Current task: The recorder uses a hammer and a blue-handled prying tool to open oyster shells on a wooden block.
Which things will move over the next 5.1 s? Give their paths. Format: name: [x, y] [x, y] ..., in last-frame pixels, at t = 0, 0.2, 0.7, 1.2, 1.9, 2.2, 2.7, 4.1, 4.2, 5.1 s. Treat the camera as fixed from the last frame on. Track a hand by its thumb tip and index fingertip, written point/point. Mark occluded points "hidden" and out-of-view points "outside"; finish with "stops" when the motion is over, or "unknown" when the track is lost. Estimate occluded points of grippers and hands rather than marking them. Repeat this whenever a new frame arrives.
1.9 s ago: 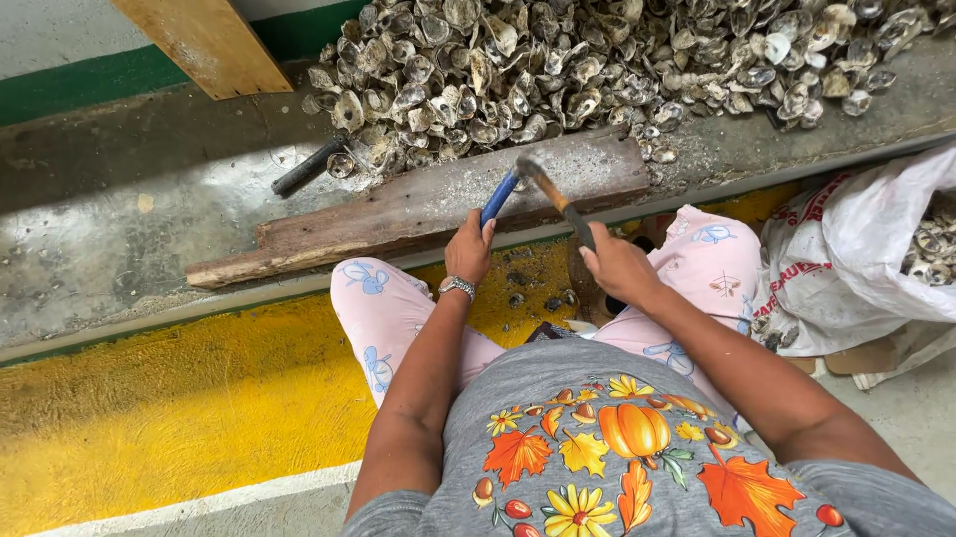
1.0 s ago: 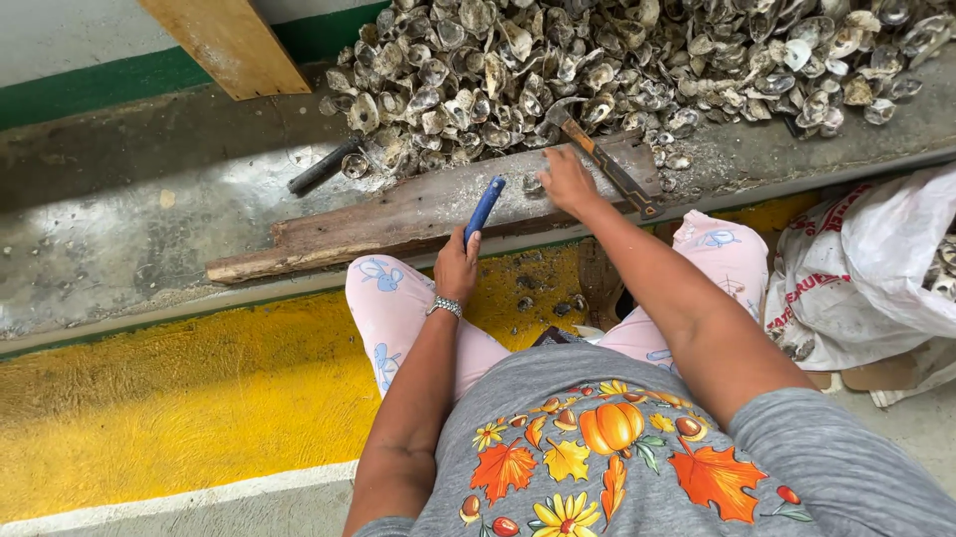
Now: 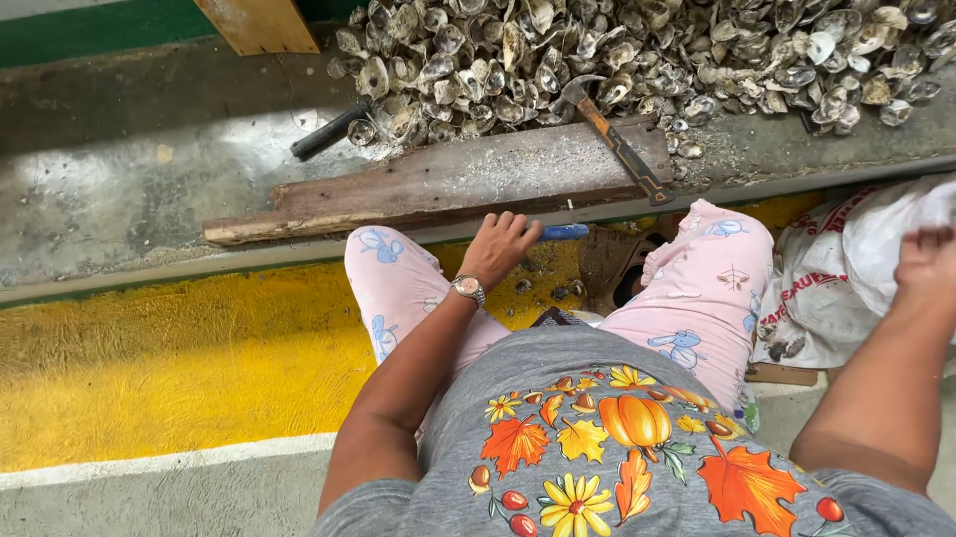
claw hammer with orange and black handle: [614, 142] [614, 142] [614, 142] [614, 142] [614, 142] [597, 129] [591, 128] [618, 129] [617, 128] [615, 114]
blue-handled prying tool: [557, 233] [558, 235] [480, 175] [484, 160] [477, 161] [489, 166] [515, 173] [512, 176] [513, 176] [485, 164]
oyster shell: hidden hidden hidden [521, 14] [538, 141] [544, 156] [544, 156] [544, 156] [544, 156] [583, 155]
left hand: [520, 238]/[534, 220] [522, 240]/[533, 223] [471, 197]/[459, 191] [474, 182]/[461, 175] [469, 183]/[458, 177] [478, 188]/[468, 180] [498, 196]/[488, 188] [498, 199]/[489, 196] [498, 199]/[491, 192] [476, 189]/[469, 188]
right hand: [945, 220]/[936, 221] [870, 244]/[849, 246] [635, 78]/[630, 78] [524, 14]/[526, 12] [552, 152]/[544, 147] [594, 162]/[594, 139] [589, 181]/[605, 179] [601, 159]/[617, 161] [593, 162]/[624, 138] [595, 153]/[595, 145]

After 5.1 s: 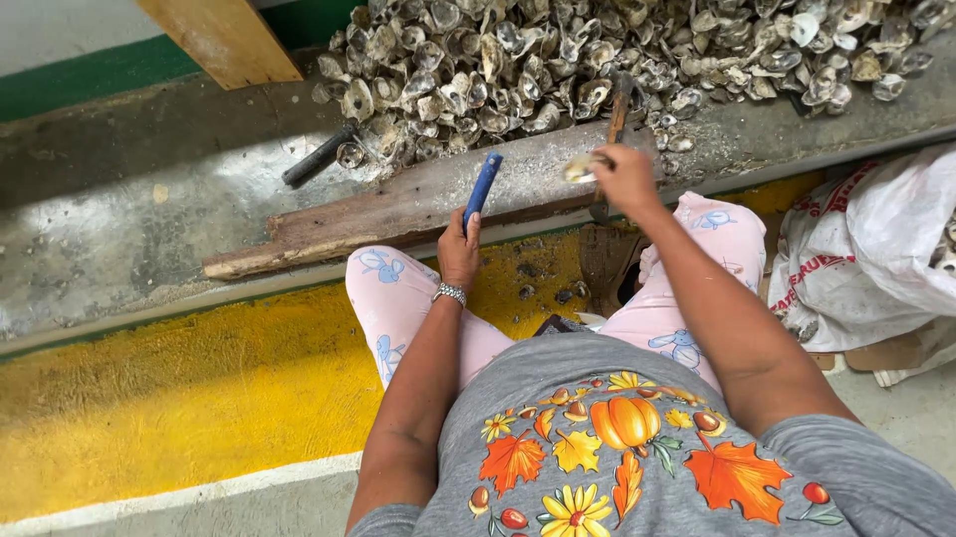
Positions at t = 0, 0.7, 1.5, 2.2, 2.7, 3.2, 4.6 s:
right hand: [594, 167]/[593, 158] [794, 164]/[793, 159] [620, 90]/[634, 96] [525, 19]/outside [551, 67]/[547, 59] [531, 67]/[531, 37] [594, 185]/[608, 164]

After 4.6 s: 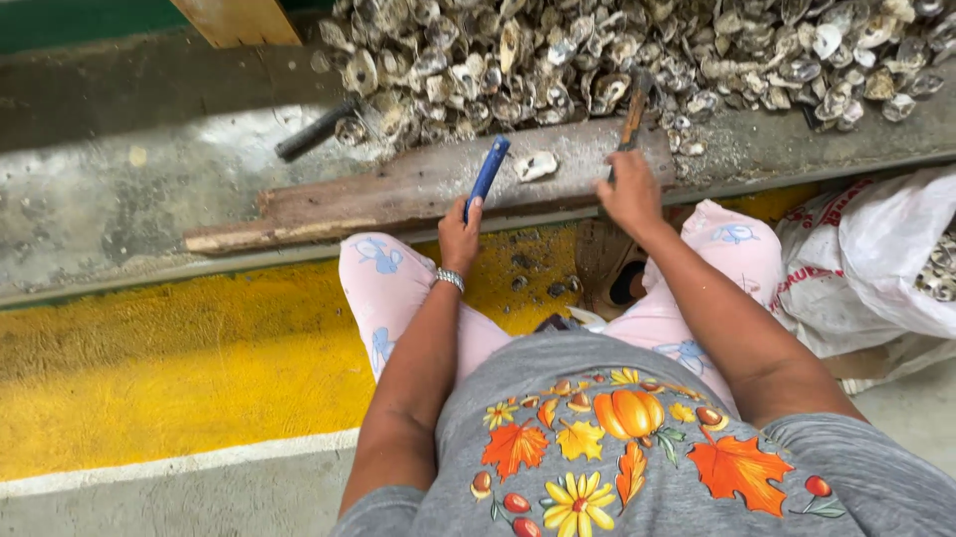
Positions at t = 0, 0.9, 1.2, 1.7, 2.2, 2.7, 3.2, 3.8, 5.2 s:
claw hammer with orange and black handle: [627, 137] [613, 193] [637, 173] [628, 148] [622, 142] stops
blue-handled prying tool: [485, 175] [522, 175] [523, 175] [517, 172] [521, 209] [498, 193] [449, 177] [445, 173] [449, 162]
oyster shell: [535, 166] [535, 166] [535, 166] [535, 166] [528, 194] [555, 163] [921, 186] hidden hidden
left hand: [478, 200]/[473, 200] [509, 197]/[499, 193] [511, 196]/[501, 197] [506, 194]/[502, 202] [504, 229]/[494, 218] [485, 219]/[480, 215] [448, 206]/[449, 210] [445, 199]/[445, 205] [448, 187]/[445, 189]
right hand: [596, 182]/[611, 162] [625, 248]/[638, 216] [632, 232]/[656, 190] [609, 169]/[614, 176] [545, 170]/[545, 193] [558, 174]/[563, 160] [920, 193]/[913, 187] [659, 136]/[652, 134] [532, 81]/[534, 73]

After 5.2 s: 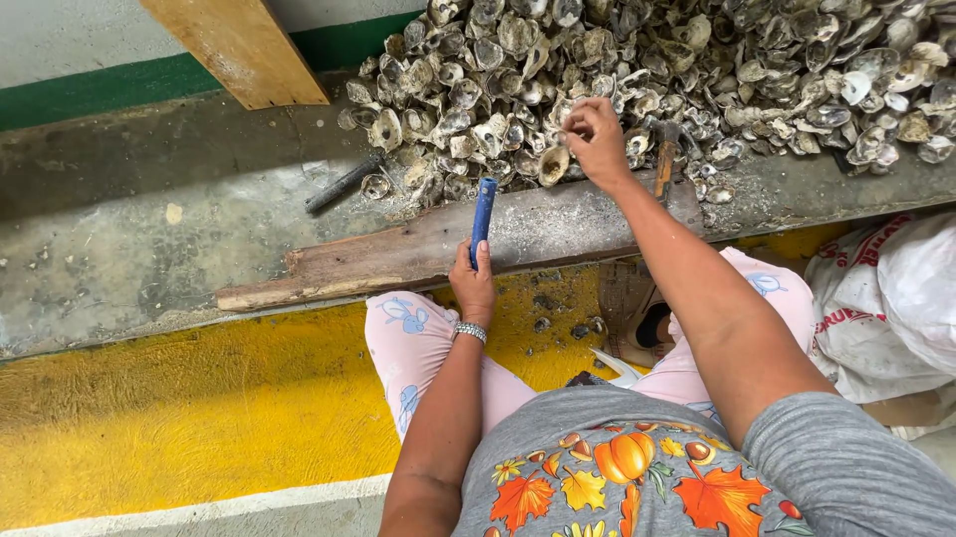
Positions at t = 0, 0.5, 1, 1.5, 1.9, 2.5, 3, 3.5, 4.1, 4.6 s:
claw hammer with orange and black handle: [662, 179] [662, 179] [656, 198] [680, 253] [621, 260] [597, 272] [599, 262] [655, 240] stops
blue-handled prying tool: [482, 218] [492, 223] [507, 231] [508, 235] [514, 244] [520, 243] [522, 242] [511, 240] [539, 255] [533, 253]
oyster shell: [578, 125] [557, 231] [549, 235] [549, 235] [549, 235] [549, 235] [549, 235] [549, 235] [575, 241] [574, 233]
left hand: [482, 242]/[479, 243] [490, 248]/[482, 247] [502, 255]/[492, 252] [504, 260]/[493, 256] [509, 266]/[499, 261] [514, 267]/[502, 259] [514, 267]/[501, 259] [506, 263]/[500, 265] [526, 279]/[514, 272] [519, 280]/[509, 270]
right hand: [564, 138]/[566, 131] [588, 237]/[572, 239] [646, 223]/[661, 219] [654, 290]/[665, 279] [625, 307]/[635, 292] [615, 309]/[628, 289] [611, 292]/[623, 275] [623, 253]/[635, 253] [585, 223]/[599, 206] [569, 234]/[567, 219]

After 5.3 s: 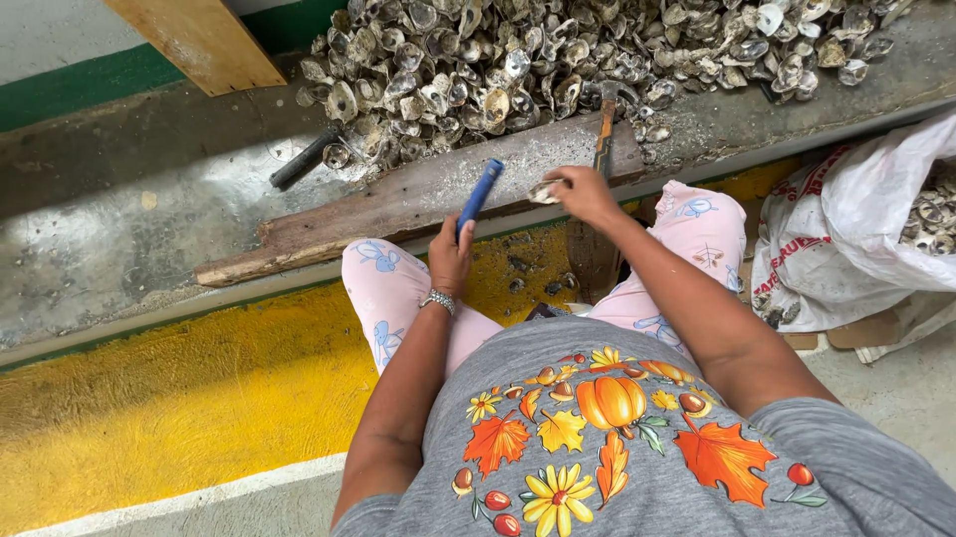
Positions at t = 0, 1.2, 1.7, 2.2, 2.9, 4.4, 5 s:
claw hammer with orange and black handle: [603, 149] [603, 149] [603, 149] [603, 149] [595, 157] [540, 171] [556, 160]
blue-handled prying tool: [480, 194] [455, 182] [449, 176] [448, 178] [479, 187] stops
oyster shell: hidden hidden hidden [517, 52] [505, 166] stops
left hand: [471, 222]/[466, 222] [455, 206]/[453, 212] [449, 200]/[448, 206] [448, 202]/[447, 208] [473, 210]/[465, 210] stops
right hand: [552, 192]/[545, 181] [575, 102]/[570, 100] [478, 47]/[475, 44] [511, 58]/[509, 50] [586, 180]/[622, 167] [568, 212]/[580, 192] [565, 209]/[575, 200]

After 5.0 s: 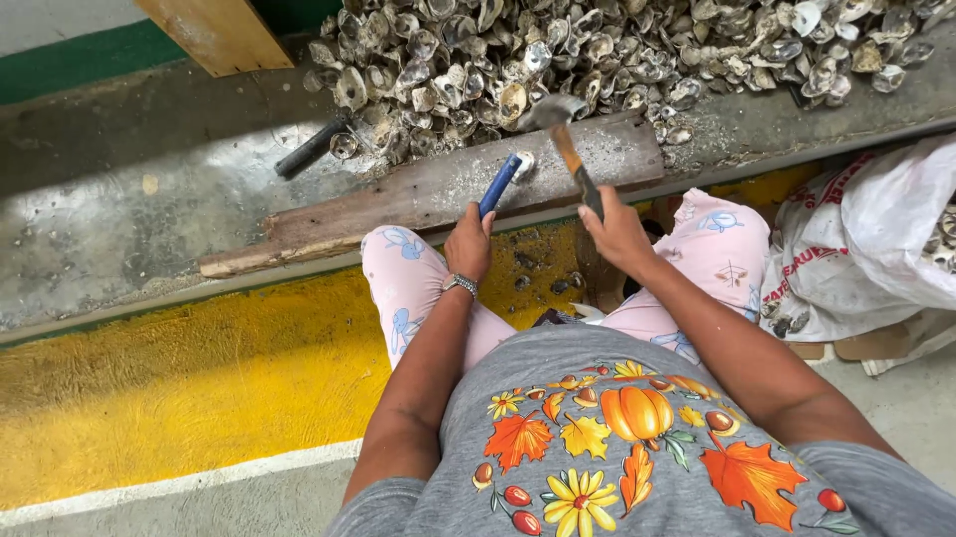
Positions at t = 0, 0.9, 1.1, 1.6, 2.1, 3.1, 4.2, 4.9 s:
claw hammer with orange and black handle: [575, 164] [629, 143] [629, 143] [629, 143] [629, 143] [629, 143] [629, 143] [577, 167]
blue-handled prying tool: [499, 185] [493, 185] [474, 177] [477, 187] [472, 182] [463, 173] [452, 176] [440, 190]
oyster shell: [523, 166] [556, 184] [549, 183] [558, 192] [934, 147] hidden hidden hidden
oyster shell: hidden hidden hidden hidden hidden [480, 113] [534, 164] [530, 165]
left hand: [491, 211]/[477, 214] [488, 212]/[483, 215] [470, 207]/[465, 207] [471, 209]/[466, 213] [468, 207]/[464, 212] [460, 198]/[459, 206] [467, 213]/[437, 189] [506, 172]/[515, 157]
right hand: [582, 214]/[593, 205] [554, 184]/[557, 175] [556, 183]/[554, 171] [572, 193]/[571, 177] [929, 168]/[923, 161] [478, 126]/[479, 113] [587, 160]/[580, 145] [579, 179]/[582, 187]

